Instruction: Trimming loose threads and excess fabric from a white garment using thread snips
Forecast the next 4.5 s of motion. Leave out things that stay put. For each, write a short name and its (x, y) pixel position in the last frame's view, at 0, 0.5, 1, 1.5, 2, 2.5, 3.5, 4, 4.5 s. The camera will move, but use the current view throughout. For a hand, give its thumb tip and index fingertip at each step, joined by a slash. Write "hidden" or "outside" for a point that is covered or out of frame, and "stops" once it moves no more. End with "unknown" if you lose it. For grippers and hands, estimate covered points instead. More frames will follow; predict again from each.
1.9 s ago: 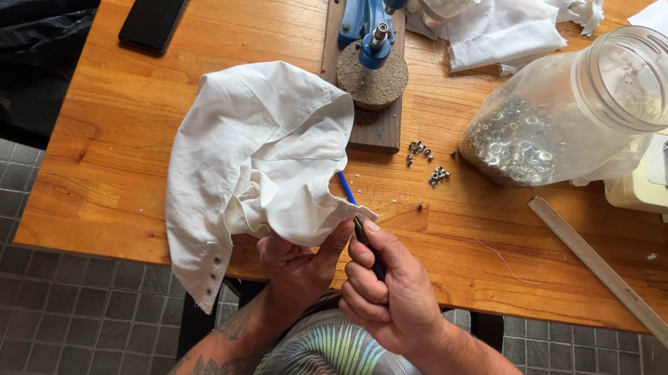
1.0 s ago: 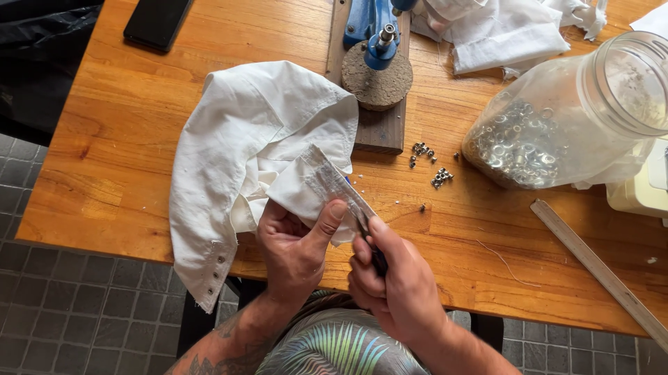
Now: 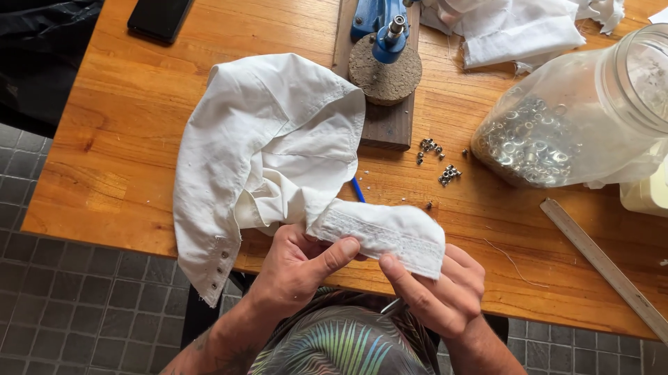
dark thread snips: (397, 306) (384, 304) (396, 269) (371, 255) (372, 255) (380, 258) stops
left hand: (357, 245)/(370, 230) (356, 242)/(362, 229) (348, 230)/(354, 210) (347, 228)/(351, 210) (353, 230)/(353, 213) (353, 238)/(352, 219) (355, 242)/(359, 221) (358, 245)/(362, 223) (354, 242)/(357, 219)
right hand: (391, 266)/(388, 258) (377, 271)/(374, 260) (389, 278)/(389, 253) (374, 251)/(387, 281) (374, 252)/(389, 283) (387, 254)/(375, 284) (382, 259)/(409, 290) (382, 263)/(405, 293) (381, 268)/(385, 288)

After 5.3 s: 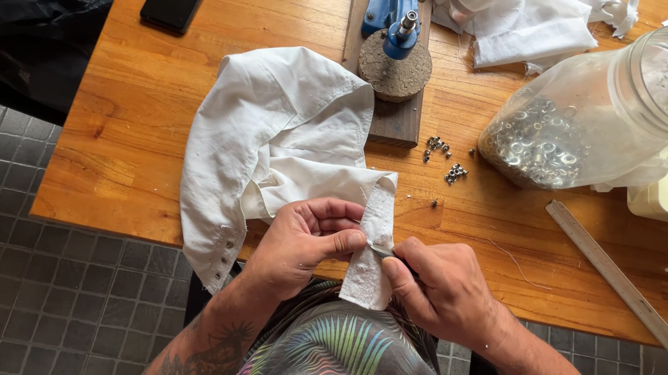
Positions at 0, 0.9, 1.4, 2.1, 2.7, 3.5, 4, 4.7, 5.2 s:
dark thread snips: (396, 258) (389, 260) (386, 249) (397, 249) (397, 243) (396, 243) (387, 240) (422, 232) (411, 237)
left hand: (364, 239)/(365, 216) (360, 227)/(359, 209) (362, 234)/(349, 212) (373, 236)/(361, 216) (372, 233)/(359, 209) (373, 234)/(361, 212) (369, 235)/(350, 210) (362, 233)/(350, 208) (357, 232)/(353, 228)
right hand: (390, 267)/(403, 272) (376, 271)/(393, 268) (379, 258)/(393, 258) (391, 257)/(403, 261) (392, 252)/(402, 251) (390, 251)/(395, 252) (381, 249)/(391, 250) (385, 236)/(385, 231) (381, 232)/(382, 239)

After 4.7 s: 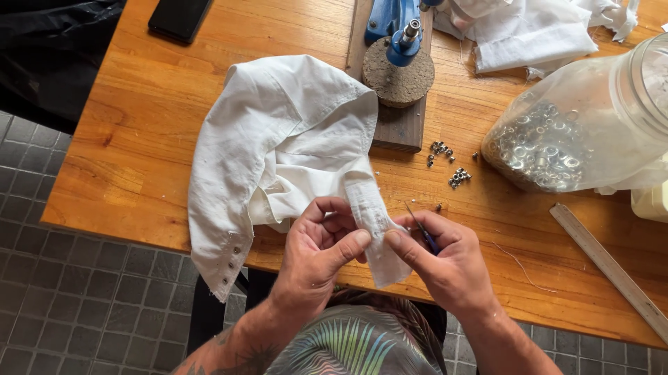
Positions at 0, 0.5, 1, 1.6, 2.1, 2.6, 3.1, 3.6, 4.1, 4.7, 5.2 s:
dark thread snips: (426, 234) (415, 240) (416, 243) (392, 290) (441, 223) (435, 211) (391, 233) (388, 229) stops
left hand: (366, 236)/(354, 212) (361, 236)/(357, 232) (364, 238)/(367, 215) (365, 240)/(369, 209) (367, 235)/(364, 235) (369, 219)/(367, 219) (370, 210)/(370, 213) (369, 210)/(368, 217) (367, 208)/(366, 213) (365, 208)/(366, 212) (363, 205)/(365, 206)
right hand: (389, 239)/(389, 234) (385, 236)/(386, 242) (390, 237)/(390, 249) (347, 306)/(385, 252) (416, 228)/(425, 249) (430, 221)/(427, 212) (385, 242)/(395, 233) (378, 237)/(394, 229) (379, 237)/(393, 241) (377, 237)/(391, 239) (382, 240)/(389, 239)

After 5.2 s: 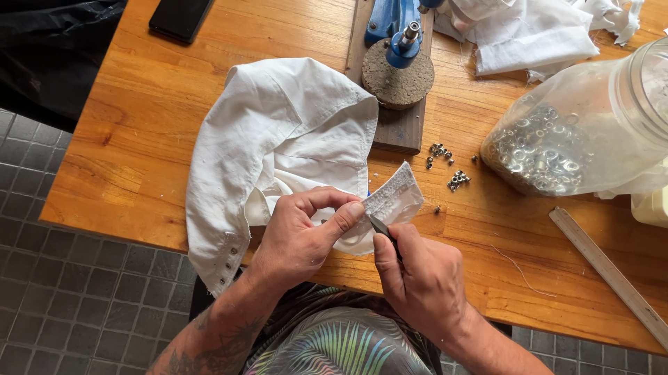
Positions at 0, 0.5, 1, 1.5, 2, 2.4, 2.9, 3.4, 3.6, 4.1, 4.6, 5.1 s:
dark thread snips: (383, 230) (386, 229) (381, 230) (383, 230) (390, 244) (389, 240) (385, 239) (385, 224) (384, 224) (384, 222) (381, 222) (379, 220)
left hand: (362, 208)/(364, 209) (361, 207)/(366, 206) (361, 207)/(368, 208) (364, 211)/(367, 214) (367, 222)/(364, 229) (369, 221)/(365, 230) (367, 223)/(365, 230) (361, 201)/(365, 203) (361, 201)/(366, 203) (363, 203)/(366, 204) (353, 200)/(357, 199) (356, 204)/(362, 208)
right hand: (379, 244)/(387, 243) (380, 237)/(381, 235) (377, 241)/(376, 242) (393, 227)/(380, 260) (395, 236)/(390, 273) (396, 236)/(397, 271) (390, 239)/(396, 269) (380, 235)/(387, 236) (379, 233)/(386, 234) (378, 229)/(386, 232) stops

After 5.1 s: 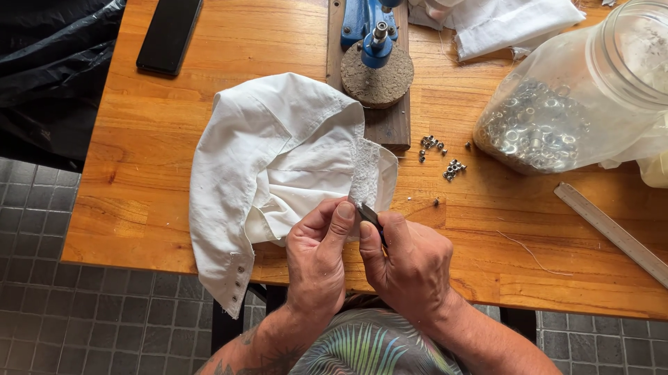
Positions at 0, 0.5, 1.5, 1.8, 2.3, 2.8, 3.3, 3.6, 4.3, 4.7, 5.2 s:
dark thread snips: (373, 221) (368, 221) (372, 220) (375, 216) (450, 208) (388, 314) (402, 285) (409, 269) (375, 242) (371, 238) (408, 254)
left hand: (348, 208)/(355, 211) (345, 210)/(352, 214) (349, 212)/(358, 212) (349, 210)/(357, 208) (385, 233)/(383, 229) (339, 226)/(355, 230) (364, 249)/(360, 223) (361, 240)/(357, 215) (358, 238)/(366, 218) (363, 238)/(373, 220) (360, 239)/(356, 206)
right hand: (367, 229)/(378, 229) (365, 229)/(374, 232) (367, 231)/(378, 229) (371, 227)/(376, 226) (410, 214)/(420, 207) (382, 284)/(375, 276) (386, 284)/(371, 267) (394, 281)/(400, 247) (371, 252)/(378, 231) (367, 243)/(384, 253) (396, 260)/(402, 238)

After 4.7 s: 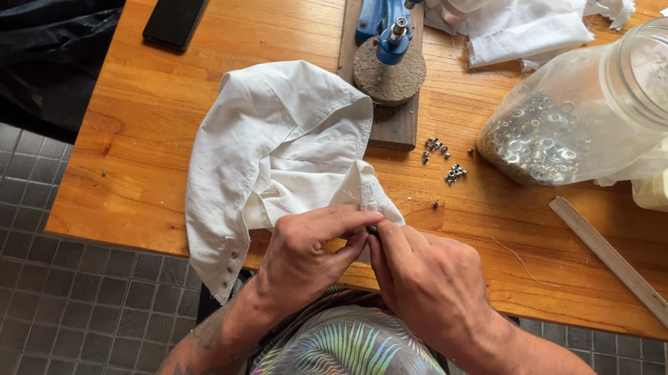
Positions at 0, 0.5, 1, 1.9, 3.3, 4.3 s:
dark thread snips: (375, 233) (410, 252) (476, 226) (413, 271) (425, 243) (439, 224)
small metal eyelet: (435, 203) (435, 203) (435, 203) hidden hidden (400, 225)
left hand: (367, 232)/(381, 215) (363, 233)/(362, 200) (359, 236)/(361, 206) (372, 239)/(375, 205) (391, 221)/(387, 210) (390, 229)/(387, 223)
right hand: (371, 238)/(386, 249) (397, 257)/(406, 235) (441, 226)/(457, 214) (394, 246)/(398, 233) (392, 233)/(390, 226) (403, 220)/(395, 223)

